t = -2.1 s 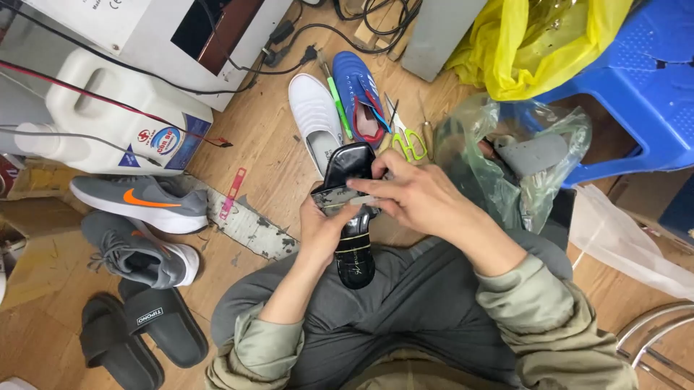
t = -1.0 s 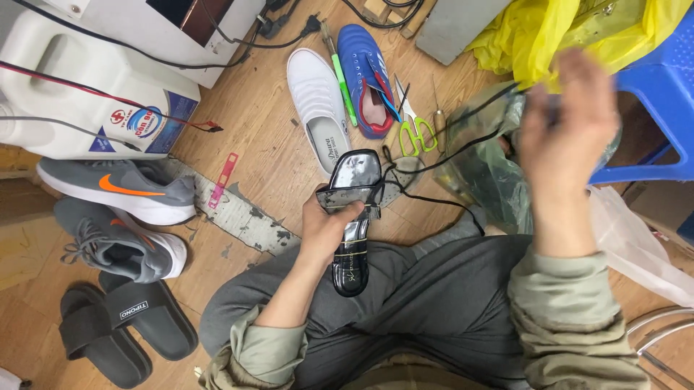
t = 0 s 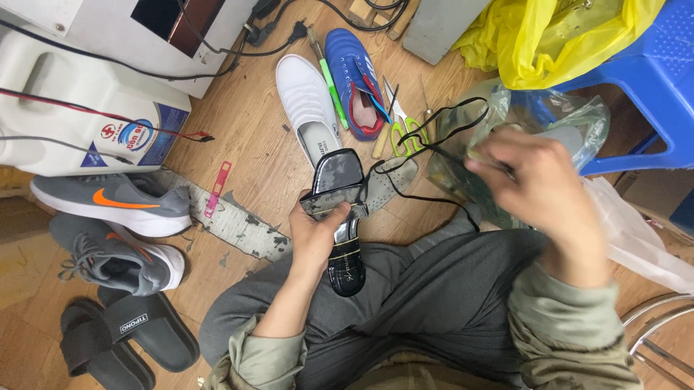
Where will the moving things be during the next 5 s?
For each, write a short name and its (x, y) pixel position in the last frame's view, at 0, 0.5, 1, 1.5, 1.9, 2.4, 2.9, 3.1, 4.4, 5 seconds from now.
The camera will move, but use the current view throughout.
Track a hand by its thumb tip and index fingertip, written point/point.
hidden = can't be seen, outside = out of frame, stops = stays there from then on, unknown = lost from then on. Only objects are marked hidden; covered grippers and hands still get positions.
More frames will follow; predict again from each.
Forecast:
glossy black sandal: (342, 221) (337, 219) (334, 219) (332, 218) (328, 216) (343, 223) (346, 231) (342, 224) stops
metal tweezers: (488, 163) hidden hidden hidden hidden (385, 191) (372, 199) (355, 209) (394, 196) (396, 195)
long black lace: (428, 146) (428, 146) (428, 146) (428, 146) (428, 146) (428, 146) (428, 146) (428, 146) (411, 153) (411, 153)
black smartphone: (593, 230) (569, 206) (589, 222) outside outside outside hidden hidden hidden hidden
left hand: (344, 208)/(333, 194) (337, 205)/(326, 194) (333, 206)/(323, 194) (330, 203)/(324, 193) (325, 201)/(316, 192) (351, 210)/(330, 194) (356, 216)/(339, 202) (350, 212)/(334, 201) (360, 224)/(327, 197) (359, 225)/(328, 195)
right hand: (476, 166)/(476, 166) (546, 228)/(577, 224) (584, 222)/(592, 230) outside (671, 23)/outside (377, 194)/(357, 182) (381, 191)/(372, 197) (378, 193)/(362, 197) (368, 215)/(365, 207) (372, 199)/(369, 192)

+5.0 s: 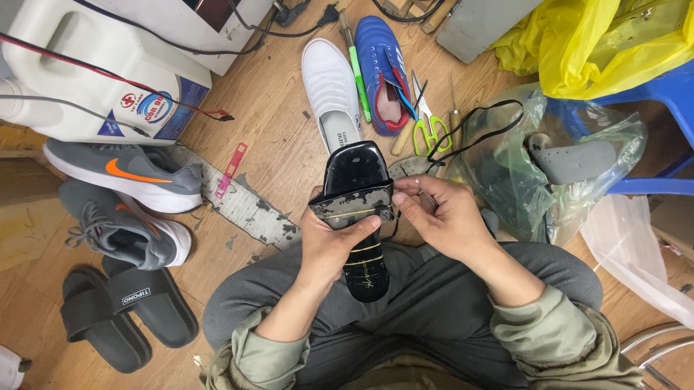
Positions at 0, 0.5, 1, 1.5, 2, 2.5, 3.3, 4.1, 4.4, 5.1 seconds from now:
metal tweezers: (423, 197) (395, 225) (395, 225) (412, 195) (428, 210) (451, 232) (449, 222) (442, 216) (438, 219) (449, 215)
left hand: (380, 224)/(350, 190) (385, 223)/(353, 196) (387, 225)/(358, 198) (386, 226)/(357, 194) (396, 223)/(373, 200) (386, 223)/(364, 199) (382, 219)/(359, 198) (364, 212)/(365, 204) (353, 213)/(354, 218) (364, 215)/(346, 228)
right hand: (397, 199)/(394, 191) (388, 206)/(382, 209) (399, 214)/(400, 210) (392, 204)/(395, 209) (429, 164)/(409, 177) (436, 245)/(416, 221) (428, 216)/(408, 214) (427, 207)/(408, 210) (414, 211)/(400, 212) (435, 207)/(414, 213)

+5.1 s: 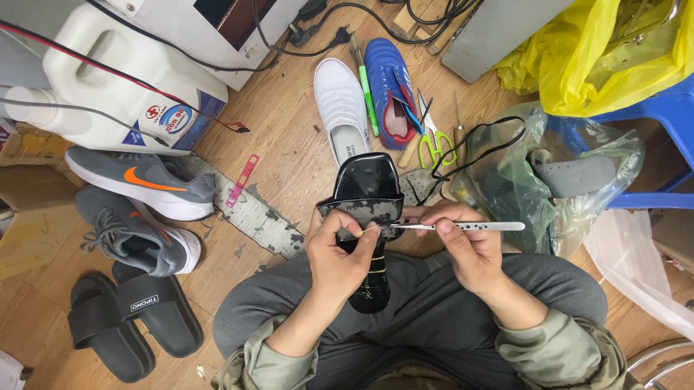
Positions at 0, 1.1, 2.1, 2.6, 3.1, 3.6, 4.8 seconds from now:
metal tweezers: (458, 226) (448, 223) (454, 231) (459, 234) (457, 254) (452, 261) (443, 258)
left hand: (374, 225)/(357, 238) (377, 226)/(354, 246) (383, 227)/(355, 233) (365, 219)/(343, 243) (373, 226)/(347, 244) (383, 232)/(357, 245) (375, 229)/(364, 240)
right hand: (444, 219)/(424, 224) (445, 220)/(419, 221) (444, 227)/(424, 226) (448, 230)/(427, 233) (442, 250)/(419, 241) (433, 252)/(408, 250) (428, 247)/(407, 243)

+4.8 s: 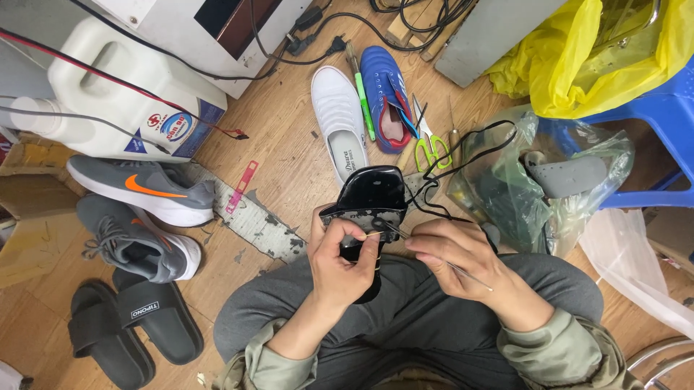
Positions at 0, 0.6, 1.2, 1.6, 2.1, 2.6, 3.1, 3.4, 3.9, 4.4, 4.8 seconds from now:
metal tweezers: (439, 258) (443, 255) (444, 246) (441, 256) (454, 231) (439, 253) (425, 257) (456, 232) (439, 252) (421, 261) (486, 183)
long black lace: (440, 175) (438, 178) (436, 184) (435, 184) (435, 185) (432, 184) (430, 184) (435, 188) (418, 199) (417, 200) (419, 166)
right hand: (424, 247)/(403, 244) (426, 246)/(408, 240) (426, 237)/(414, 233) (421, 244)/(405, 240) (435, 220)/(424, 211) (423, 242)/(403, 234) (411, 249)/(391, 240) (440, 229)/(431, 215) (423, 241)/(408, 232) (406, 252)/(393, 241) (467, 170)/(456, 156)

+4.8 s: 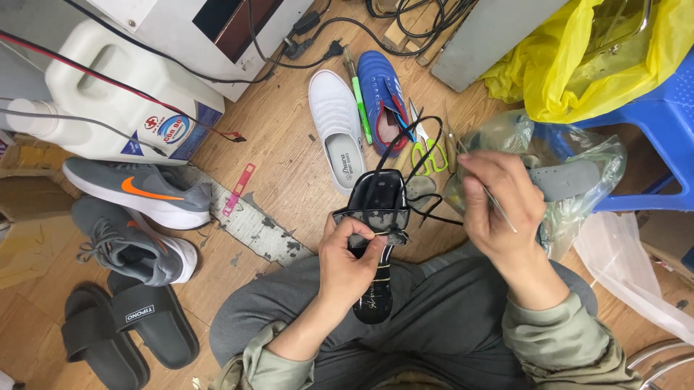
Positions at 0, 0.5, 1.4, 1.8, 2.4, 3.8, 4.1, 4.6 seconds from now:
glossy black sandal: (374, 244) (369, 234) (372, 243) (370, 240) (371, 239) (362, 235) (364, 231) (374, 238)
metal tweezers: (486, 184) (430, 259) (596, 155) (570, 145) (443, 254) hidden (511, 224) (398, 230)
long black lace: (419, 168) (424, 203) (500, 145) (454, 178) (421, 214) (520, 183) (419, 177) (417, 170)
left hand: (382, 236)/(370, 238) (372, 231)/(362, 236) (378, 240)/(368, 240) (374, 238)/(363, 238) (374, 236)/(364, 237) (366, 229)/(356, 232) (367, 231)/(358, 234) (380, 235)/(372, 240)
right hand: (467, 171)/(456, 158) (417, 248)/(403, 237) (589, 160)/(589, 140) (552, 128)/(544, 117) (433, 264)/(421, 246) outside/(662, 234) (491, 225)/(485, 218) (406, 216)/(396, 209)

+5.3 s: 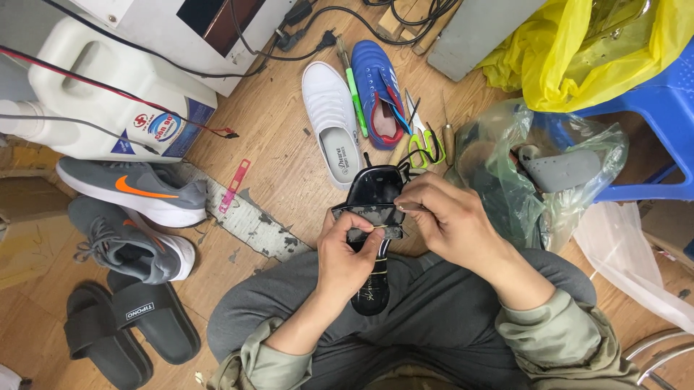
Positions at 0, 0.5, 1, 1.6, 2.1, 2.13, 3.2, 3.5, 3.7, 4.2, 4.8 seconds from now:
glossy black sandal: (372, 238) (362, 228) (350, 223) (354, 225) (357, 231) (356, 231) (355, 232) (355, 234) (355, 235) (357, 240) (352, 236)
metal tweezers: (408, 208) (412, 269) (382, 289) (421, 257) (454, 229) (448, 230) (429, 212) (430, 208) (430, 207) (432, 213) (424, 221)
long black lace: (412, 165) (407, 184) (395, 187) (402, 180) stops
left hand: (379, 231)/(369, 231) (367, 221)/(357, 217) (366, 219)/(342, 206) (374, 223)/(347, 209) (377, 228)/(349, 212) (377, 228)/(349, 212) (375, 229)/(346, 212) (373, 227)/(349, 217) (371, 227)/(349, 221) (369, 225)/(347, 235) (361, 218)/(342, 233)
right hand: (402, 200)/(398, 208) (401, 249)/(387, 250) (371, 265)/(387, 270) (407, 210)/(388, 202) (436, 230)/(426, 220) (427, 230)/(421, 223) (432, 207)/(417, 209) (436, 201)/(423, 204) (436, 200)/(423, 203) (438, 205)/(426, 208) (426, 216)/(413, 217)

